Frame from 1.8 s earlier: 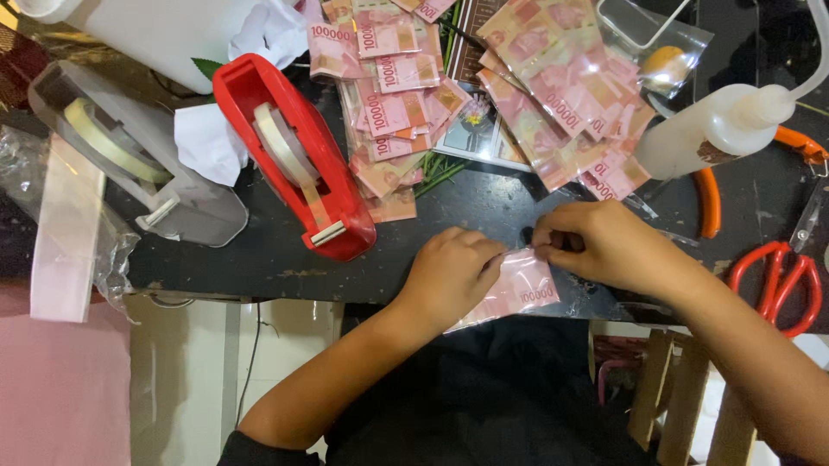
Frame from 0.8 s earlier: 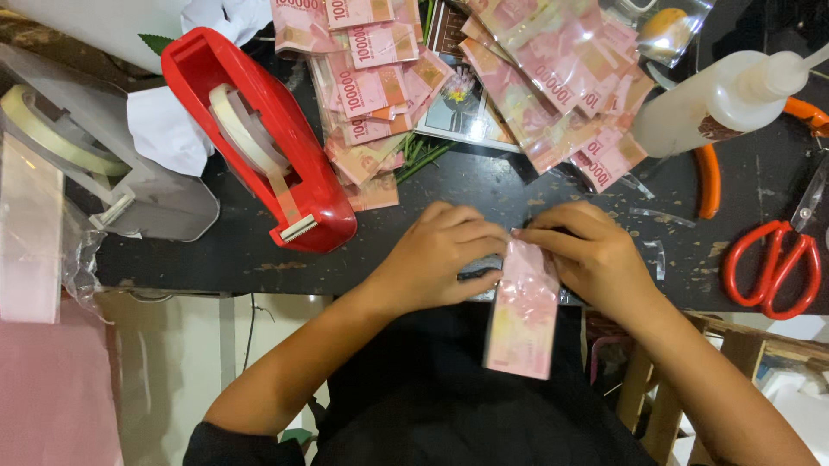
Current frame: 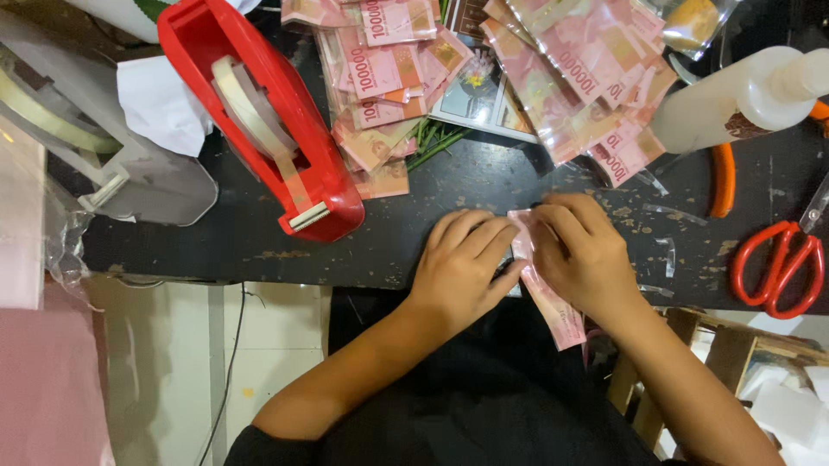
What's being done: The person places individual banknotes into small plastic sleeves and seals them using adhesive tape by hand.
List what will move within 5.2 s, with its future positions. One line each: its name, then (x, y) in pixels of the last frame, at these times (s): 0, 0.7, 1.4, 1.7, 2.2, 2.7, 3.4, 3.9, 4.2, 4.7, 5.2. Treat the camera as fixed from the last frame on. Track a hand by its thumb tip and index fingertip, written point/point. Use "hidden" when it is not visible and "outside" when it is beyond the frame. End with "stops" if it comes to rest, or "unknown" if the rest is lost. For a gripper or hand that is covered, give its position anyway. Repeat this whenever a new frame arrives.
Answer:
pink banknote in clear sleeve: (549, 282) (541, 230) (549, 274) (547, 275) (549, 269) (547, 270) (543, 269) (546, 272) (547, 265) (507, 207) (504, 199)
left hand: (525, 261)/(518, 231) (517, 249)/(507, 226) (518, 266)/(518, 216) (518, 255)/(517, 217) (526, 266)/(518, 212) (526, 268)/(518, 204) (523, 264)/(510, 203) (525, 267)/(521, 202) (526, 283)/(517, 216) (486, 218)/(458, 173) (497, 236)/(479, 212)
right hand: (540, 223)/(529, 217) (284, 190)/(288, 206) (327, 332)/(322, 323) (598, 316)/(587, 315) (549, 245)/(573, 215) (531, 238)/(555, 207) (529, 233)/(552, 208) (526, 230)/(557, 220) (526, 283)/(548, 271) (517, 281)/(533, 258) (516, 267)/(516, 267)

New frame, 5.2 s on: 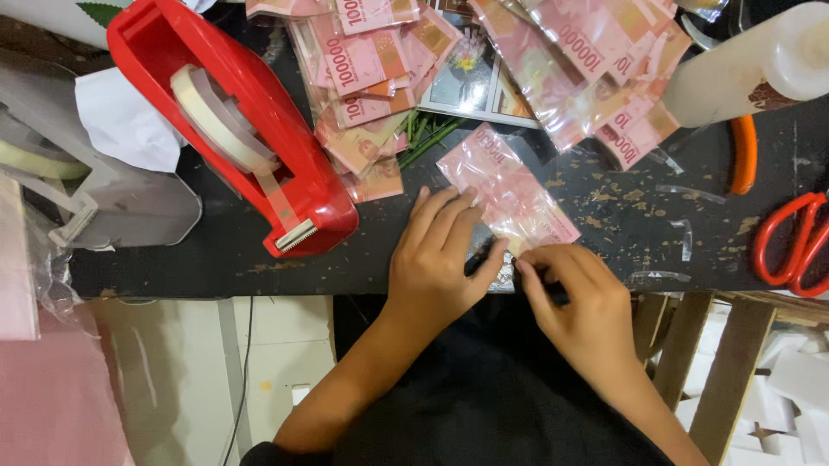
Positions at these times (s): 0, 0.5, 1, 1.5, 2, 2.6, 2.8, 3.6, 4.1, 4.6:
pink banknote in clear sleeve: (508, 194) (508, 195) (529, 189) (524, 200) (524, 201) (525, 184) (523, 185) (524, 185) (533, 204) outside
left hand: (502, 236)/(481, 212) (523, 251)/(482, 211) (524, 253)/(480, 193) (520, 258)/(491, 199) (535, 271)/(492, 205) (534, 260)/(495, 199) (532, 258)/(494, 198) (547, 267)/(493, 199) (540, 341)/(496, 205) (462, 366)/(475, 351)
right hand: (524, 266)/(525, 264) (543, 295)/(529, 287) (277, 213)/(283, 224) (300, 263)/(321, 269) (568, 308)/(554, 307) (531, 250)/(539, 209) (525, 245)/(543, 210) (523, 240)/(543, 201) (537, 319)/(525, 251) (674, 14)/outside

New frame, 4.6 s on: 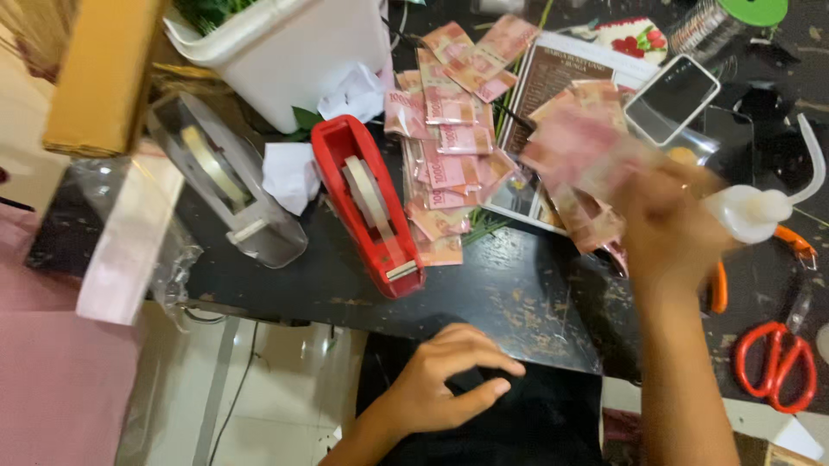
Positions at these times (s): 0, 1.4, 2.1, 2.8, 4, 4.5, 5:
pink banknote in clear sleeve: hidden (514, 300) (490, 325) (458, 98) (458, 119) stops
pink banknote in clear sleeve: (583, 167) (583, 167) (559, 184) (611, 328) (550, 345) (558, 360) (564, 358)
left hand: (507, 381)/(518, 371) (526, 368)/(530, 340) (482, 327)/(462, 287) (510, 173)/(461, 103) (506, 332)/(507, 345) (537, 321)/(546, 323) (552, 330)/(556, 313)
right hand: (654, 179)/(661, 169) (582, 394)/(577, 368) (574, 252)/(581, 225) (668, 322)/(665, 316) (574, 325)/(566, 307) (586, 302)/(570, 299) (587, 305)/(574, 304)

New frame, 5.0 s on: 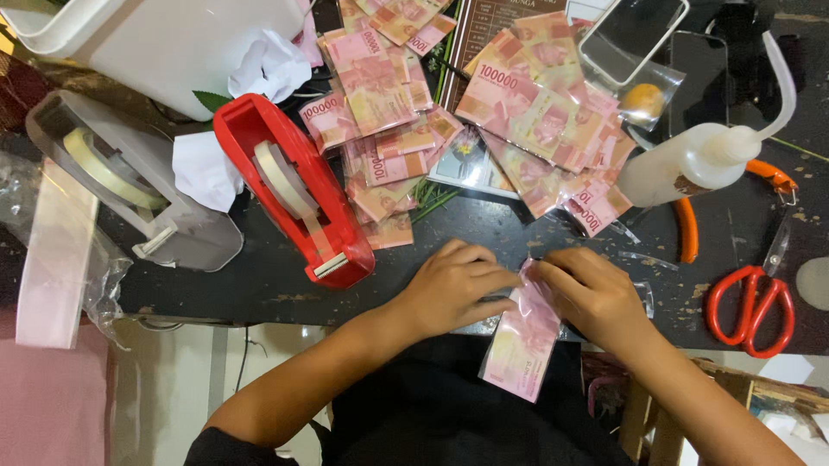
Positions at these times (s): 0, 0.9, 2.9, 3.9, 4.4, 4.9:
pink banknote in clear sleeve: (523, 334) (525, 336) (555, 327) (553, 281) (545, 260) (554, 269)
left hand: (513, 303)/(517, 284) (513, 318)/(524, 277) (543, 339)/(526, 249) (556, 327)/(511, 246) (555, 321)/(520, 248) (553, 329)/(530, 253)
right hand: (548, 273)/(536, 272) (536, 320)/(527, 280) (552, 298)/(548, 294) (544, 281)/(541, 273) (538, 271)/(537, 262) (547, 295)/(548, 281)

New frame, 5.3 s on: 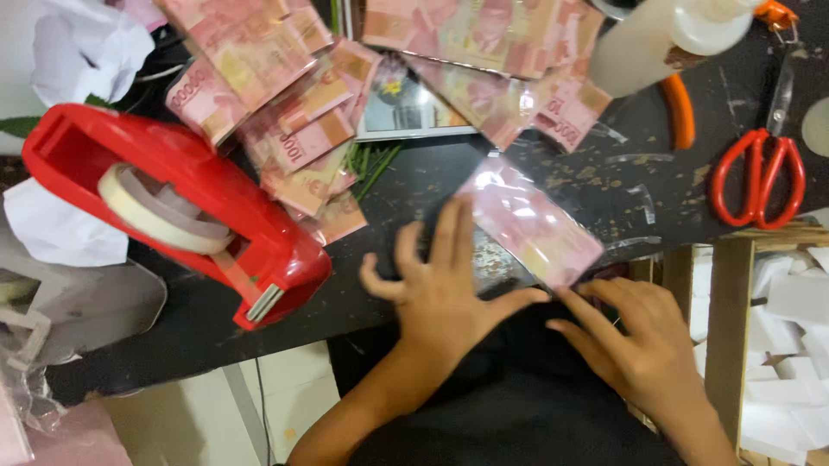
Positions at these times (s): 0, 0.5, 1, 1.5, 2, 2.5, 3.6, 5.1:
pink banknote in clear sleeve: (531, 224) (499, 227) (500, 223) (495, 212) (479, 226) (477, 190) (450, 223) (447, 273)
left hand: (549, 297)/(464, 199) (515, 264)/(511, 257) (506, 257)/(510, 255) (490, 263)/(529, 253) (500, 256)/(524, 237) (497, 227)/(507, 199) (475, 251)/(488, 212) (491, 283)/(495, 244)
right hand: (556, 321)/(563, 290) (542, 285)/(544, 271) (547, 268)/(545, 254) (567, 254)/(548, 250) (557, 198)/(536, 208) (229, 286)/(244, 283) (345, 360)/(338, 353) (499, 230)/(450, 236)

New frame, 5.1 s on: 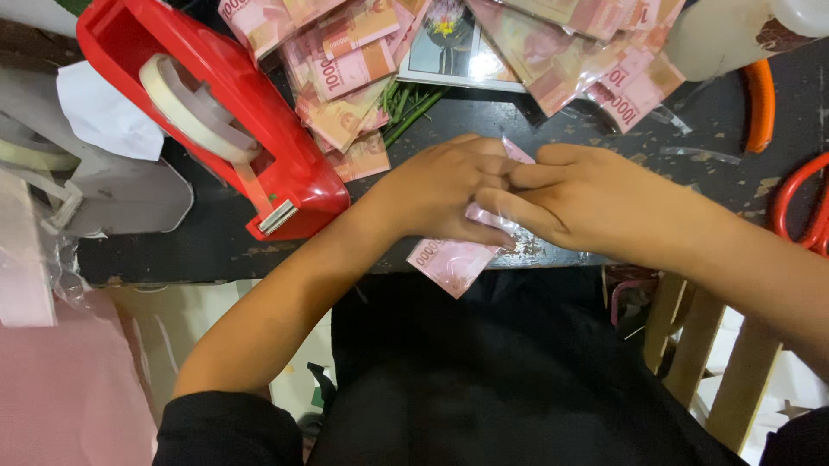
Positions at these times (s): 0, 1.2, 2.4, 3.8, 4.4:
pink banknote in clear sleeve: outside outside (484, 293) (492, 241) (498, 247)
pink banknote in clear sleeve: (469, 233) (507, 278) outside stops
left hand: (511, 249)/(525, 210) (496, 251)/(516, 173) (374, 391)/(320, 308) (433, 251)/(442, 237) (474, 209)/(479, 198)
right hand: (532, 196)/(480, 189) (538, 294)/(528, 271) (545, 290)/(532, 268) (522, 194)/(497, 179) (516, 185)/(508, 178)

